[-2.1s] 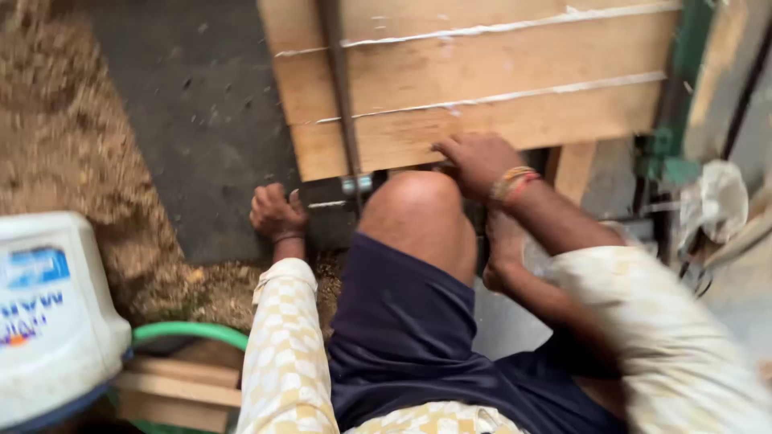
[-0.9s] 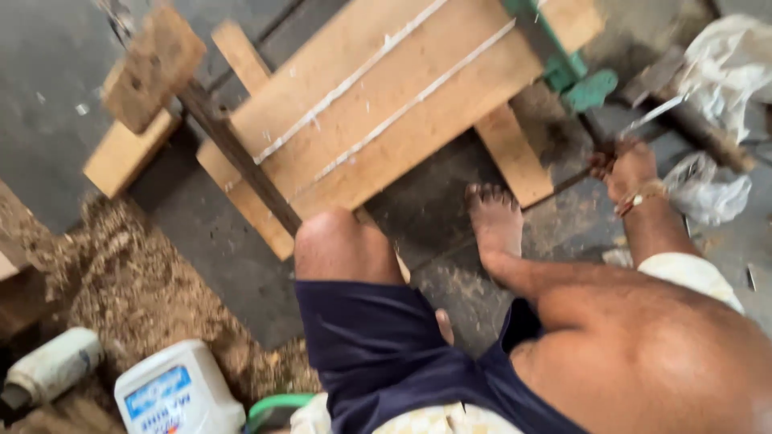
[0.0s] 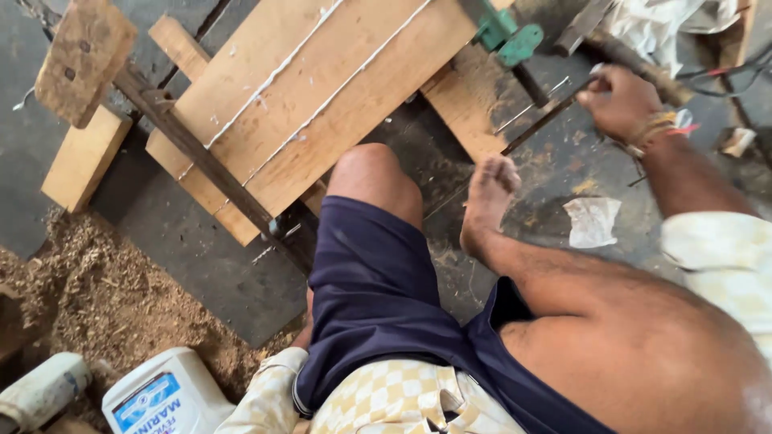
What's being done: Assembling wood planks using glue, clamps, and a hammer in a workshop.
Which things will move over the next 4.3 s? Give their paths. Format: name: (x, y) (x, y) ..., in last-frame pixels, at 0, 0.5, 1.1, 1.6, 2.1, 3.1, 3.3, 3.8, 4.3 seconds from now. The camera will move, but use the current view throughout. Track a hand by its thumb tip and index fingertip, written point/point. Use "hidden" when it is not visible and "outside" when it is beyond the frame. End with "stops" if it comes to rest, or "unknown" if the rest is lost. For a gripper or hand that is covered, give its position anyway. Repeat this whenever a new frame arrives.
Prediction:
green bar clamp: (495, 24) (497, 26) (483, 17) (478, 11) (438, 16) (403, 15) (434, 49) (418, 105) (418, 105)
left hand: (329, 273)/(313, 265) (348, 308)/(337, 302) (610, 117)/(596, 93) (610, 116)/(587, 103) (573, 150)/(552, 147) (519, 169)/(502, 164) (515, 174)/(506, 164) (485, 181)/(454, 169) (461, 178)/(451, 161)
right hand: (589, 89)/(613, 62) (554, 174)/(549, 178) (522, 201)/(512, 206) (504, 209)/(497, 206) (494, 198)/(488, 193) (467, 240)/(462, 227) (571, 232)/(581, 222) (678, 267)/(679, 268) unknown

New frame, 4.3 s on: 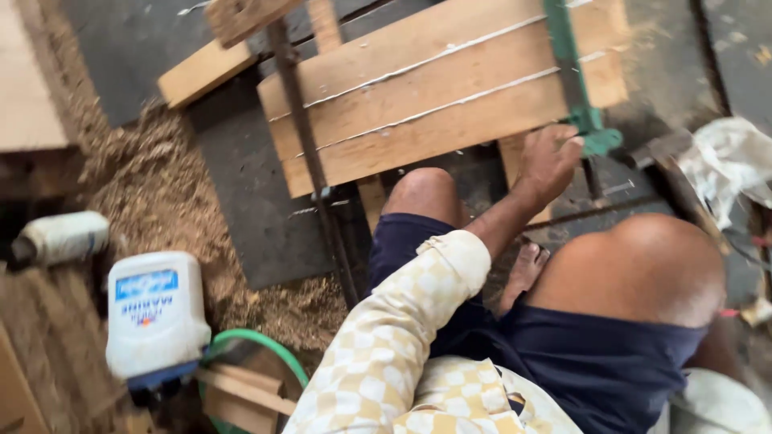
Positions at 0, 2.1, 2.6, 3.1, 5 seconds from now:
left hand: (568, 139)/(556, 131) (365, 155)/(363, 148) unknown

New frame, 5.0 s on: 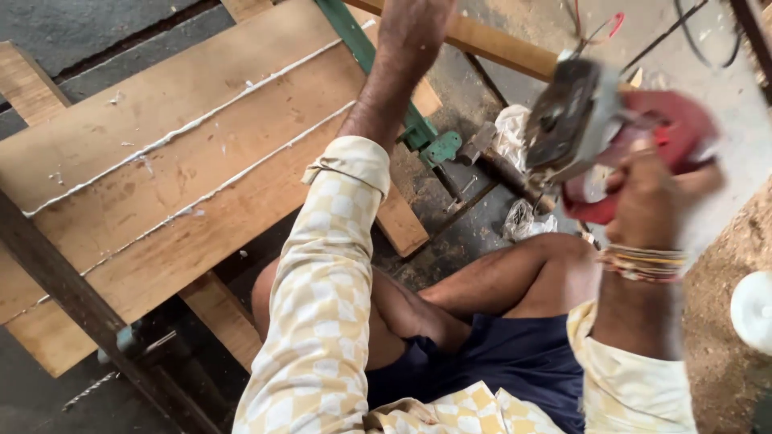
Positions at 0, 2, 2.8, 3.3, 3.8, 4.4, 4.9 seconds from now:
long wooden strip: hidden (369, 36) outside (341, 3) outside outside outside
short wooden batten: hidden (485, 127) (485, 127) (485, 127) (485, 127) (485, 127) (604, 121)
short wooden batten: hidden hidden hidden hidden (518, 131) (518, 131) (518, 113)
red circular saw: (621, 133) hidden (596, 99) (586, 79) (624, 217) (653, 321) (624, 305)

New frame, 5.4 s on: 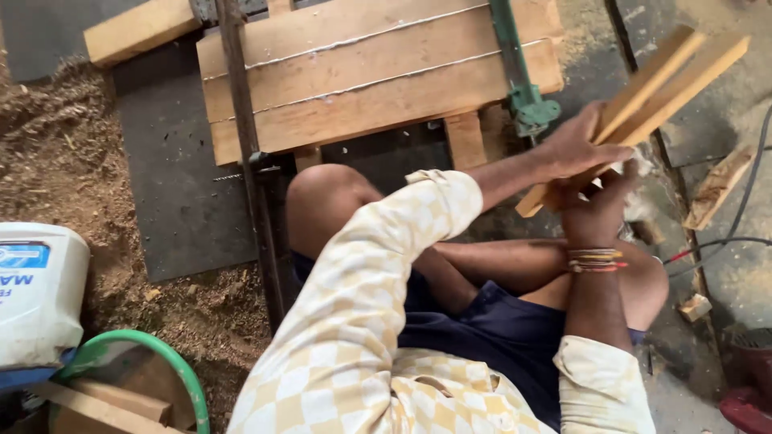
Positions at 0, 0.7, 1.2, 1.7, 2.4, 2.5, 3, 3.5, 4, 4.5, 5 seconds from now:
short wooden batten: (663, 108) (437, 53) (429, 55) (450, 47) stops
short wooden batten: (627, 102) (340, 91) (372, 92) (324, 79) (277, 68) (276, 67) (264, 73) (263, 54) (270, 84) stops
white plastic bag: (641, 192) (641, 192) (641, 192) (641, 192) (641, 192) (641, 192) (641, 192) (641, 192) (641, 192) (586, 169) (593, 164)
left hand: (628, 151)/(612, 112) (293, 3)/(293, 7) outside/(352, 21) (367, 14)/(340, 10) (281, 88)/(251, 73) (280, 89)/(248, 68) (268, 87)/(245, 76) (326, 80)/(301, 62) (547, 221)/(562, 215) (608, 201)/(610, 194) (589, 227)/(605, 222)
right hand: (575, 177)/(632, 153) (457, 100)/(475, 75) (442, 93)/(464, 58) (352, 79)/(364, 77) (415, 185)/(421, 174) (435, 200)/(440, 188) (441, 219)/(448, 206) (500, 230)/(504, 228) (611, 237)/(611, 230) (679, 250)/(680, 250) (650, 329)/(663, 329)

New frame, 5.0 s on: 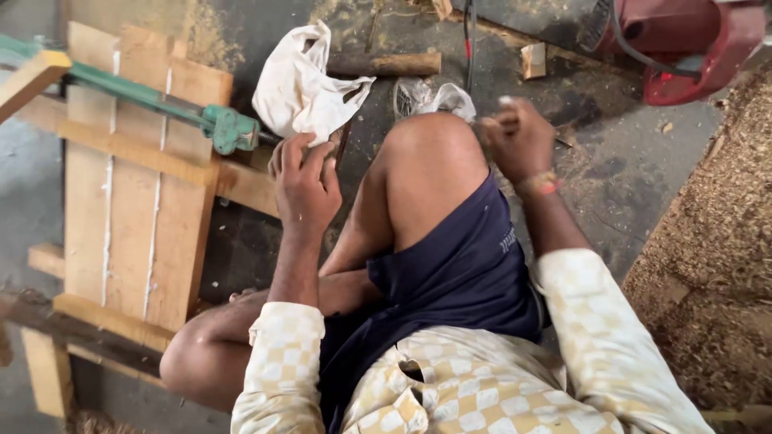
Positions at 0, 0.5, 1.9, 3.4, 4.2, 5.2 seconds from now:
small clear bag of nails: hidden (356, 92) hidden (247, 240) (247, 250) (253, 271)
left hand: (331, 161)/(330, 145) (202, 261)/(190, 246) (233, 269)/(230, 255) (232, 269)/(232, 251) (238, 267)/(231, 251) (211, 239)/(204, 233)
right hand: (496, 118)/(504, 104) (381, 91)/(377, 88) (256, 268)/(253, 245) (255, 255)/(262, 246) (229, 230)/(235, 229) (211, 223)/(210, 231)

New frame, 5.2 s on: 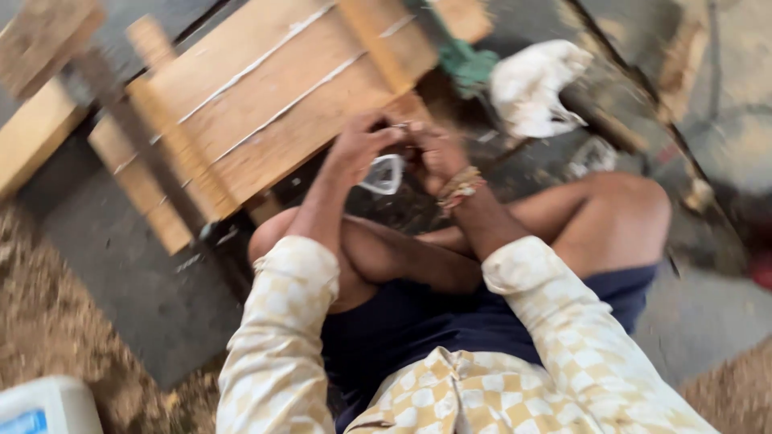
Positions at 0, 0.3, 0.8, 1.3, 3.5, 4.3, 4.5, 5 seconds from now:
wooden-handled hammer: (597, 118) (597, 118) (568, 116) (611, 122) hidden (396, 86) (396, 95) (388, 94)
white plastic bag: (537, 87) (537, 87) (537, 87) (550, 107) (490, 116) stops
left hand: (397, 134)/(396, 125) (380, 124)/(378, 119) (355, 70)/(354, 68) (363, 73)/(360, 67) (370, 72)/(366, 66) (349, 72)/(348, 73) stops
right hand: (411, 123)/(401, 128) (423, 119)/(423, 114) (563, 147)/(582, 122) (605, 156)/(620, 151) unknown

